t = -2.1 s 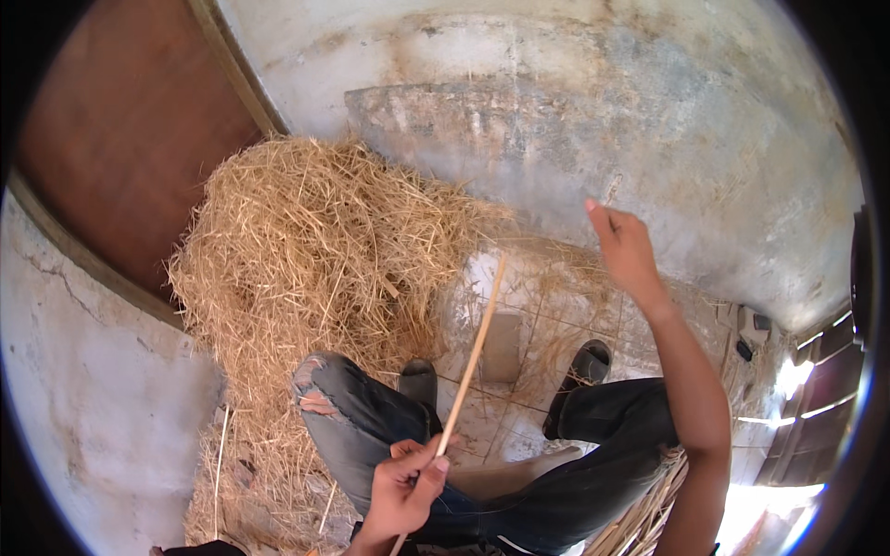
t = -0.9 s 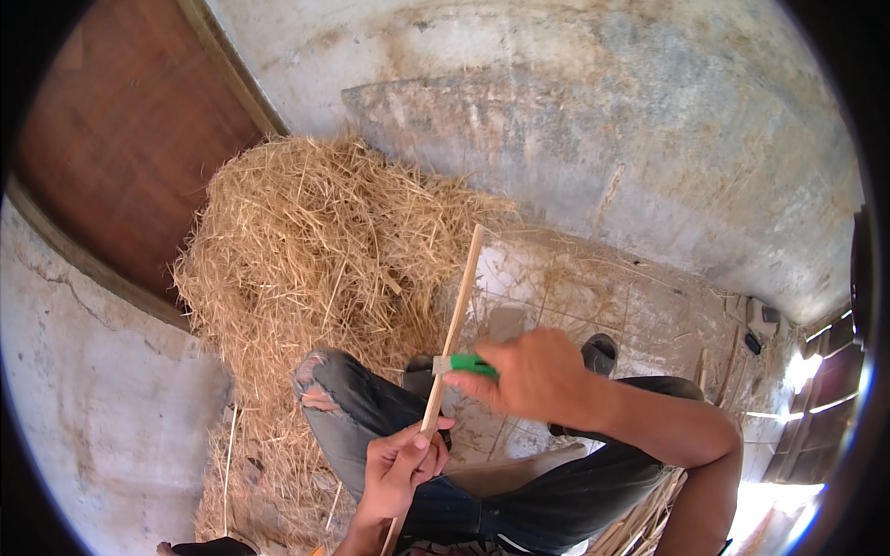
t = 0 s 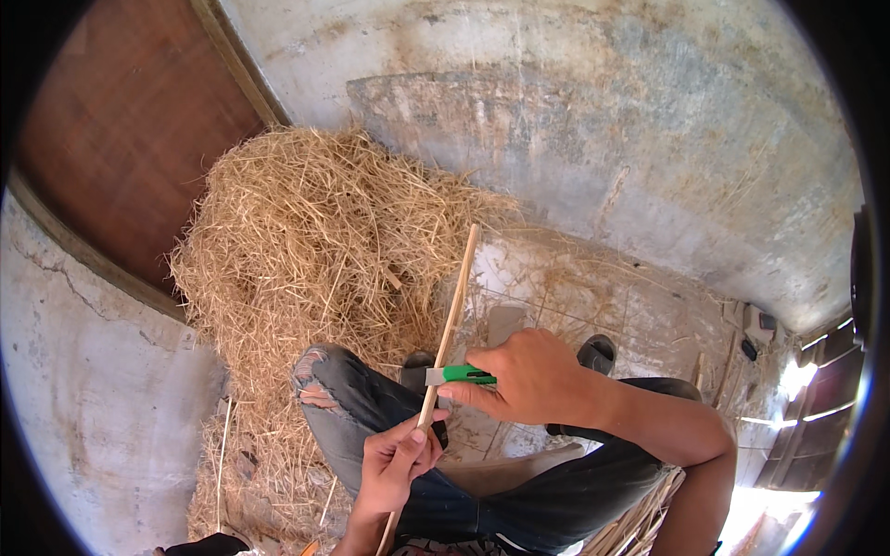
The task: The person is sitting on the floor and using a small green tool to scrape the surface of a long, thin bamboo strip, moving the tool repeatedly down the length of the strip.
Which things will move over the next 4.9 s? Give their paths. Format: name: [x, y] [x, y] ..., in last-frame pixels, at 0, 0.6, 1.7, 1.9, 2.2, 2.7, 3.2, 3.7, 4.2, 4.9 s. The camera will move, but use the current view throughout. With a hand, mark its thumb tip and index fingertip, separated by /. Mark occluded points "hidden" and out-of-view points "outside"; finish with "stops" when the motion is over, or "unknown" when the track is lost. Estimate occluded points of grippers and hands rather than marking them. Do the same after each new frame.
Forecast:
long thin bamboo strip: [437, 375] [445, 394] [452, 386] [444, 387] [444, 389] [432, 388] [437, 403] [429, 430] [431, 469] [421, 484]
green utility knife: [463, 374] [601, 206] [570, 239] [493, 350] [482, 336] [479, 342] [489, 301] [492, 337] [495, 388] [501, 375]
left hand: [418, 427]/[444, 410] [431, 449]/[455, 434] [426, 451]/[452, 434] [422, 446]/[447, 429] [426, 437]/[448, 423] [419, 428]/[441, 416] [431, 427]/[448, 417] [414, 451]/[442, 444] [417, 481]/[450, 468] [418, 510]/[436, 492]
right hand: [451, 392]/[490, 379] [582, 198]/[604, 231] [551, 240]/[575, 269] [475, 362]/[504, 360] [475, 341]/[510, 348] [467, 347]/[499, 352] [477, 317]/[509, 323] [612, 216]/[623, 238] [477, 411]/[496, 401] [596, 297]/[595, 311]

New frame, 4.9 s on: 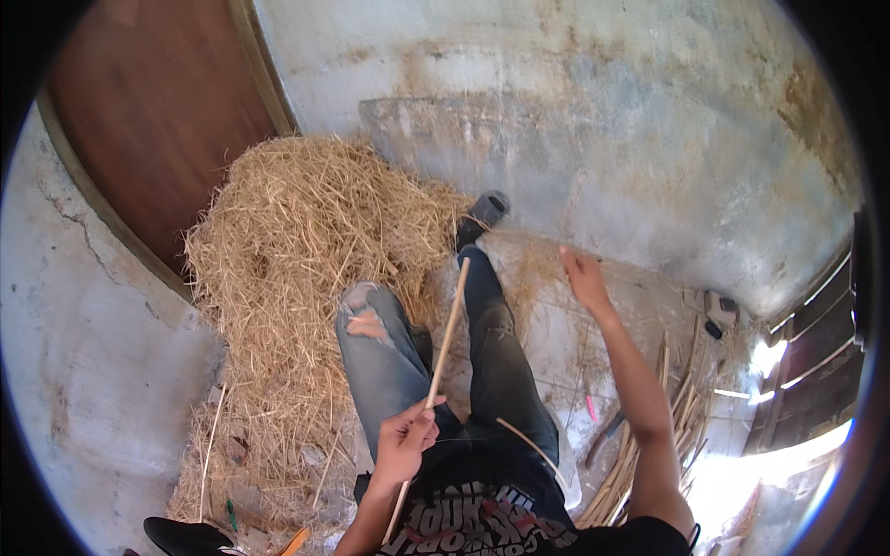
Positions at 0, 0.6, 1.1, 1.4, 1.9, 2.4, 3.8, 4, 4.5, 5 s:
long thin bamboo strip: [434, 389] [451, 364] [462, 357] [447, 352] [441, 366] [440, 353] [485, 402] [482, 400] [482, 381] [413, 383]
green utility knife: [494, 280] [496, 272] [502, 274] [466, 354] [481, 280] [510, 265] hidden [627, 367] [380, 360] [287, 468]
large dark-bladed knife: [608, 431] [608, 431] [608, 431] [608, 431] [608, 431] [608, 431] [628, 400] [589, 400] [351, 367] [264, 458]
left hand: [432, 413]/[446, 401] [444, 392]/[455, 374] [452, 391]/[463, 369] [442, 384]/[447, 360] [440, 396]/[441, 372] [438, 391]/[438, 367] [480, 423]/[480, 401] [479, 422]/[482, 398] [458, 450]/[459, 417] [404, 459]/[400, 425]
right hand: [558, 249]/[560, 266] [471, 283]/[468, 293] [480, 284]/[477, 296] [457, 359]/[483, 359] [469, 285]/[494, 286] [496, 269]/[511, 275] [597, 413]/[607, 421] [609, 356]/[609, 361] [368, 385]/[376, 377] [302, 479]/[300, 472]

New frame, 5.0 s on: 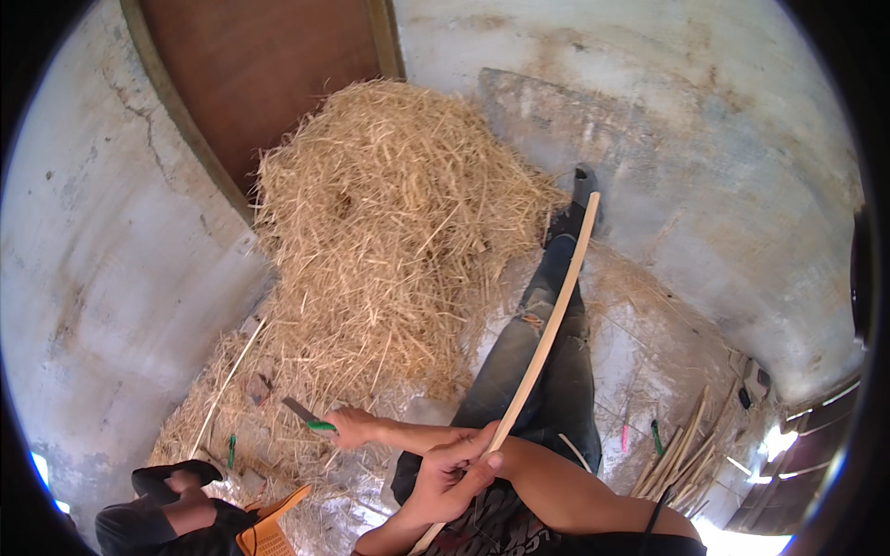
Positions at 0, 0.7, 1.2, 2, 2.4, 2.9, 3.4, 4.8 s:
long thin bamboo strip: [528, 382] [494, 354] [560, 359] [583, 372] [573, 344] [550, 311] [536, 298] [540, 312]
green utility knife: [320, 425] [489, 304] [577, 372] [658, 296] [630, 284] [594, 287] [555, 313] [533, 331]
large dark-bladed knife: [305, 414] [285, 411] [285, 411] hidden hidden hidden hidden hidden
left hand: [498, 461]/[500, 423] [483, 410]/[491, 381] [541, 402]/[549, 377] [548, 417]/[569, 402] [541, 388]/[553, 377] [474, 365]/[473, 366] [476, 356]/[472, 355] [470, 372]/[469, 362]
right hand: [333, 440]/[332, 432] [475, 315]/[466, 327] [572, 384]/[589, 382] [640, 296]/[631, 306] [615, 281]/[609, 296] [591, 281]/[589, 293] [549, 313]/[549, 324] [533, 328]/[545, 343]

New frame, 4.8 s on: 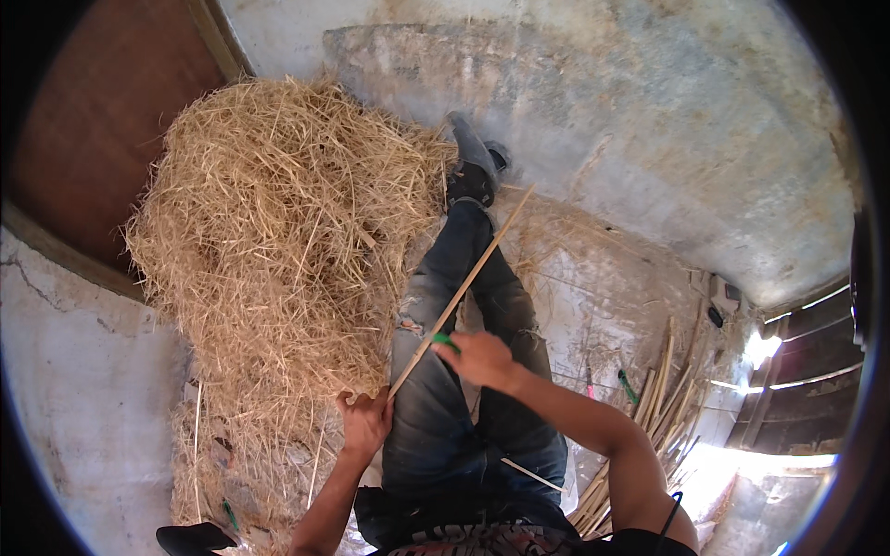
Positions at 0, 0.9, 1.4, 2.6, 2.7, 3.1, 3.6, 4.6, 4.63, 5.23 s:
long thin bamboo strip: [449, 309] [445, 326] [429, 322] [427, 334] [418, 341] [447, 307] [444, 328] [413, 346] [416, 343] [423, 333]
green utility knife: [444, 341] [500, 274] [509, 252] [622, 239] [609, 236] [436, 340] [591, 235] [614, 238] [610, 239] [502, 276]
left hand: [389, 400]/[385, 389] [377, 408]/[373, 399] [362, 414]/[360, 406] [353, 432]/[351, 439] [347, 444]/[347, 452] [376, 402]/[373, 413] [349, 421]/[343, 429] [317, 441]/[309, 446] [320, 440]/[312, 445] [324, 423]/[316, 425]
right hand: [440, 341]/[463, 347] [483, 292]/[492, 300] [525, 266]/[537, 270] [614, 239]/[617, 251] [595, 234]/[597, 250] [433, 345]/[452, 347] [573, 230]/[578, 247] [605, 240]/[607, 254] [597, 243]/[599, 256] [501, 279]/[512, 284]

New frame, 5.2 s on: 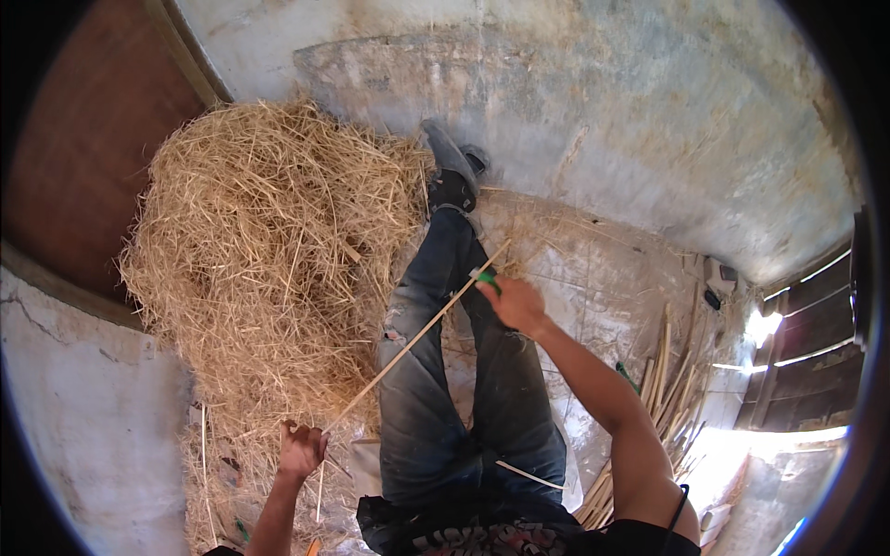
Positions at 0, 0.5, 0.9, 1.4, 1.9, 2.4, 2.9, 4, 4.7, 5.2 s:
long thin bamboo strip: [414, 342] [423, 339] [411, 347] [412, 328] [422, 331] [407, 339] [413, 333] [432, 305] [380, 389] [419, 323]
green utility knife: [487, 279] [477, 301] [547, 257] [456, 307] [599, 240] [511, 246] [470, 281] [423, 343] [528, 252] [464, 318]
left hand: [324, 436]/[317, 440] [339, 434]/[334, 430] [324, 432]/[319, 425] [333, 430]/[331, 438] [314, 429]/[313, 439] [311, 437]/[314, 447] [331, 426]/[333, 436] [381, 389]/[373, 405] [300, 495]/[295, 504] [351, 424]/[351, 428]
right hand: [485, 283]/[498, 286] [476, 309]/[491, 312] [540, 263]/[544, 272] [455, 314]/[471, 316] [571, 235]/[576, 252] [492, 239]/[491, 252] [447, 283]/[460, 299] [413, 348]/[438, 354] [521, 248]/[532, 265] [456, 319]/[470, 325]

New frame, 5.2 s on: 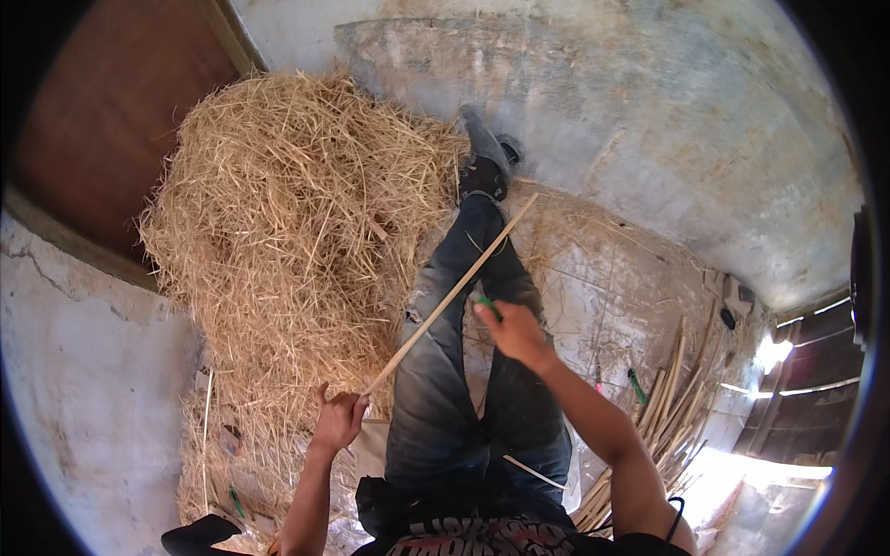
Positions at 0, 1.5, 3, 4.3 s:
long thin bamboo strip: [442, 306] [413, 347] [447, 298] [458, 298]
green utility knife: [489, 306] [466, 301] [435, 333] [441, 339]
left hand: [362, 401]/[362, 406] [323, 454]/[316, 461] [376, 387]/[370, 392] [382, 386]/[375, 388]
right hand: [482, 306]/[494, 313] [457, 303]/[473, 315] [427, 340]/[450, 344] [434, 346]/[458, 352]

